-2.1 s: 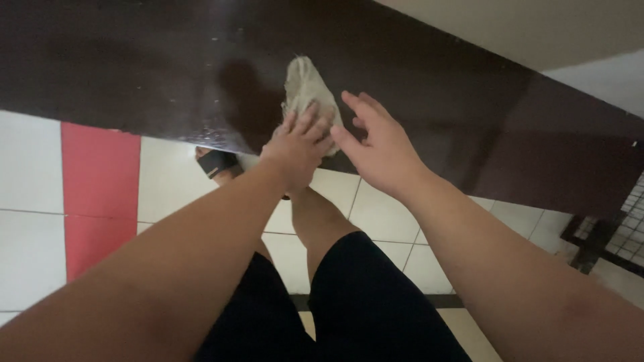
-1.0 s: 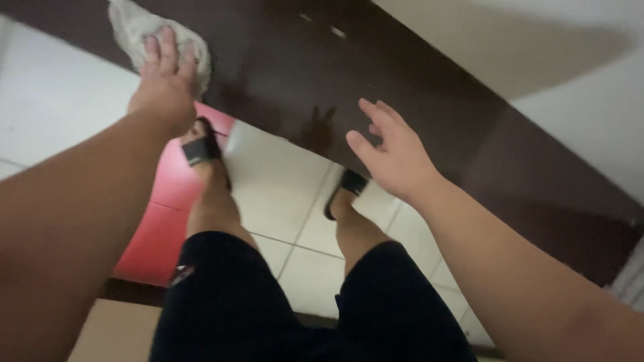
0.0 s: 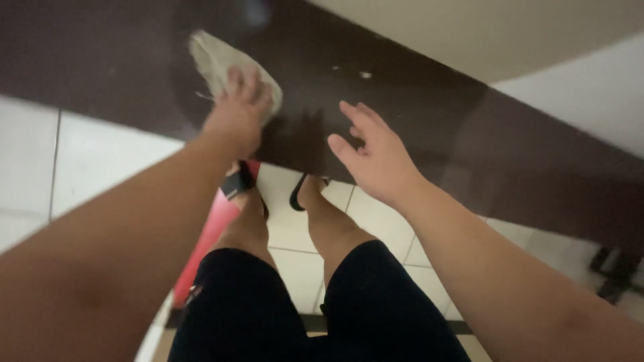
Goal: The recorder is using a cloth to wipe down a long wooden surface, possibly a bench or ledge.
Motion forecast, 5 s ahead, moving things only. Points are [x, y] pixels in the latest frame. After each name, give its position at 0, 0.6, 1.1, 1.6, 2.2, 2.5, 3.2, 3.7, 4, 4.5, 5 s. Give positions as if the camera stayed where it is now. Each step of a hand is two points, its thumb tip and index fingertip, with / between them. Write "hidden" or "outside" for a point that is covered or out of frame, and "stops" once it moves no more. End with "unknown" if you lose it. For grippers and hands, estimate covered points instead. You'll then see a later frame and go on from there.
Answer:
off-white cleaning cloth: [236, 77] [287, 60] [223, 1] outside [305, 36] [299, 39] outside outside [215, 9] [281, 49] [124, 4]
left hand: [246, 131]/[272, 85] [280, 105]/[315, 70] [233, 58]/outside [107, 41]/outside [317, 89]/[330, 54] [294, 88]/[318, 55] [118, 11]/outside [159, 25]/outside [242, 59]/[250, 23] [279, 98]/[301, 66] [143, 59]/[160, 15]
right hand: [334, 140]/[344, 103] [326, 133]/[353, 74] [302, 154]/[345, 74] [312, 150]/[358, 74] [335, 122]/[372, 64] [333, 114]/[366, 59] [304, 107]/[322, 51] [313, 99]/[330, 51] [320, 99]/[341, 54] [324, 95]/[349, 47] [282, 89]/[301, 37]

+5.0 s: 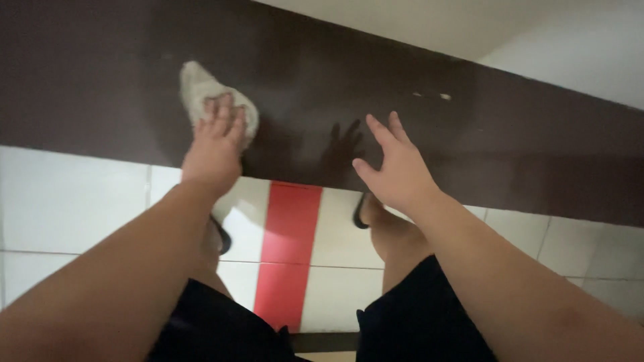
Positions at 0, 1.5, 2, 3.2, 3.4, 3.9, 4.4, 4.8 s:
off-white cleaning cloth: [216, 105] [277, 131] [310, 123] [156, 132] [168, 143] [220, 153] [224, 134] [98, 75]
left hand: [230, 145]/[243, 107] [299, 184]/[304, 129] [306, 165]/[331, 129] [147, 139]/[153, 119] [155, 141]/[163, 127] [206, 148]/[212, 133] [215, 147]/[222, 128] [120, 88]/[99, 61]
right hand: [357, 164]/[371, 113] [356, 177]/[373, 130] [365, 175]/[382, 128] [298, 168]/[305, 114] [302, 172]/[304, 118] [302, 154]/[298, 98] [303, 166]/[301, 111] [294, 166]/[292, 111]

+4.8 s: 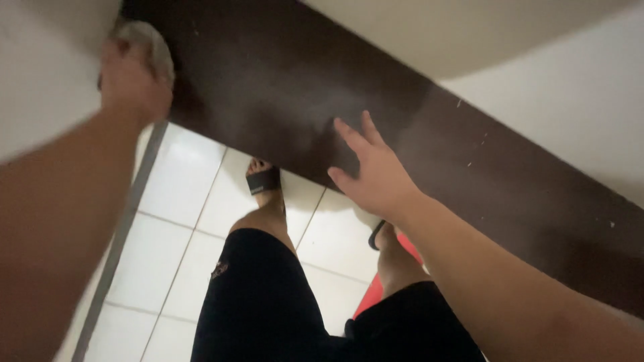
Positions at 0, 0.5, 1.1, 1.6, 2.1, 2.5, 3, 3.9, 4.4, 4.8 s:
off-white cleaning cloth: [141, 53] [266, 80] [331, 125] [289, 115] [163, 87] [106, 68] [226, 86] [372, 110] [283, 65] [217, 37]
left hand: [161, 69]/[145, 39] [270, 128]/[280, 73] [322, 161]/[347, 132] [286, 145]/[306, 119] [180, 123]/[180, 78] [128, 96]/[108, 58] [233, 107]/[247, 86] [365, 138]/[386, 113] [287, 104]/[298, 58] [240, 81]/[231, 22]
right hand: [332, 174]/[338, 118] [351, 162]/[366, 111] [352, 157]/[373, 108] [342, 156]/[362, 105] [318, 161]/[331, 109] [323, 153]/[336, 103] [341, 164]/[362, 113] [418, 188]/[445, 145] [409, 182]/[432, 138] [405, 184]/[423, 136]

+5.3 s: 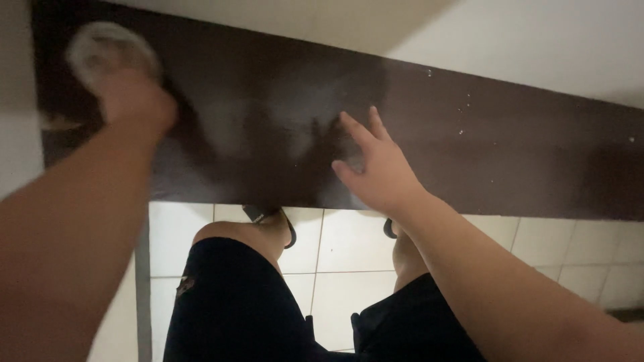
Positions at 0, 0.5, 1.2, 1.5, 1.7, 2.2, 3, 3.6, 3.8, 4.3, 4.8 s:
off-white cleaning cloth: [114, 58] [259, 90] [315, 112] [241, 102] [184, 96] [98, 86] [287, 128] [348, 132] [325, 135] [232, 120] [132, 108]
left hand: [155, 93]/[130, 56] [267, 129]/[277, 81] [314, 142]/[330, 113] [240, 140]/[260, 97] [200, 133]/[203, 85] [136, 113]/[105, 67] [288, 154]/[307, 127] [345, 169]/[362, 142] [318, 162]/[338, 143] [229, 150]/[253, 124] [160, 134]/[140, 95]
right hand: [337, 168]/[344, 112] [342, 174]/[354, 119] [360, 174]/[375, 125] [354, 167]/[367, 118] [345, 169]/[353, 117] [321, 160]/[332, 107] [354, 157]/[373, 111] [381, 160]/[402, 113] [378, 164]/[397, 117] [366, 166]/[380, 116] [366, 172]/[376, 121]

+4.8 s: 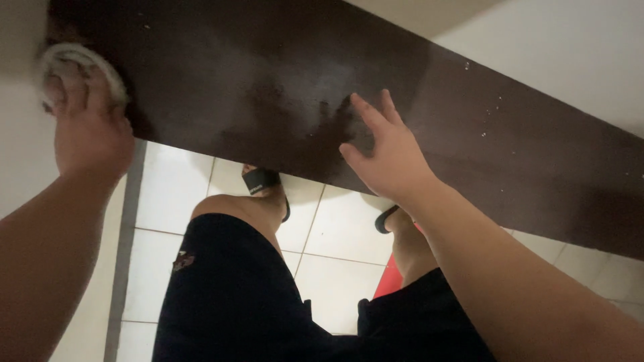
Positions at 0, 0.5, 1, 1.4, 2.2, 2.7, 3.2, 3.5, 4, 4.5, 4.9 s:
off-white cleaning cloth: [82, 79] [129, 29] [340, 116] [351, 123] [86, 99] [58, 78] [181, 27] [223, 30] [321, 60] [197, 62] [23, 71]
left hand: [119, 110]/[91, 64] [160, 86]/[153, 20] [329, 147]/[361, 123] [335, 158]/[371, 140] [118, 127]/[110, 85] [103, 103]/[73, 58] [203, 73]/[204, 19] [227, 70]/[249, 28] [308, 90]/[341, 71] [200, 103]/[221, 64] [80, 110]/[47, 60]
right hand: [343, 151]/[355, 94] [351, 150]/[363, 92] [363, 144]/[381, 86] [368, 138]/[388, 78] [250, 171]/[249, 110] [296, 174]/[299, 117] [323, 154]/[345, 96] [317, 149]/[347, 96] [322, 145]/[356, 96] [321, 152]/[347, 98] [270, 158]/[290, 98]

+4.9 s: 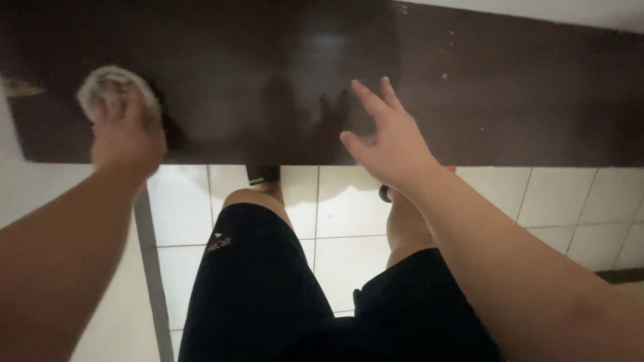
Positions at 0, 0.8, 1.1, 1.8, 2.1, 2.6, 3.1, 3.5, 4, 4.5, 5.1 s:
off-white cleaning cloth: [119, 98] [203, 65] [275, 77] [356, 102] [292, 116] [348, 89] [361, 91] [296, 110] [280, 118] [430, 101] [428, 93]
left hand: [163, 126]/[135, 86] [214, 115]/[219, 78] [266, 115]/[296, 76] [339, 127]/[380, 112] [274, 140]/[312, 122] [325, 124]/[371, 97] [341, 120]/[382, 93] [277, 150]/[314, 116] [258, 139]/[295, 131] [404, 124]/[446, 119] [409, 116]/[448, 105]
right hand: [345, 140]/[357, 80] [365, 168]/[387, 122] [367, 173]/[395, 130] [413, 143]/[497, 109] [438, 148]/[515, 114] [414, 140]/[484, 94] [399, 154]/[438, 115] [397, 149]/[439, 121] [402, 155]/[442, 127] [425, 165]/[457, 136] [432, 165]/[463, 134]

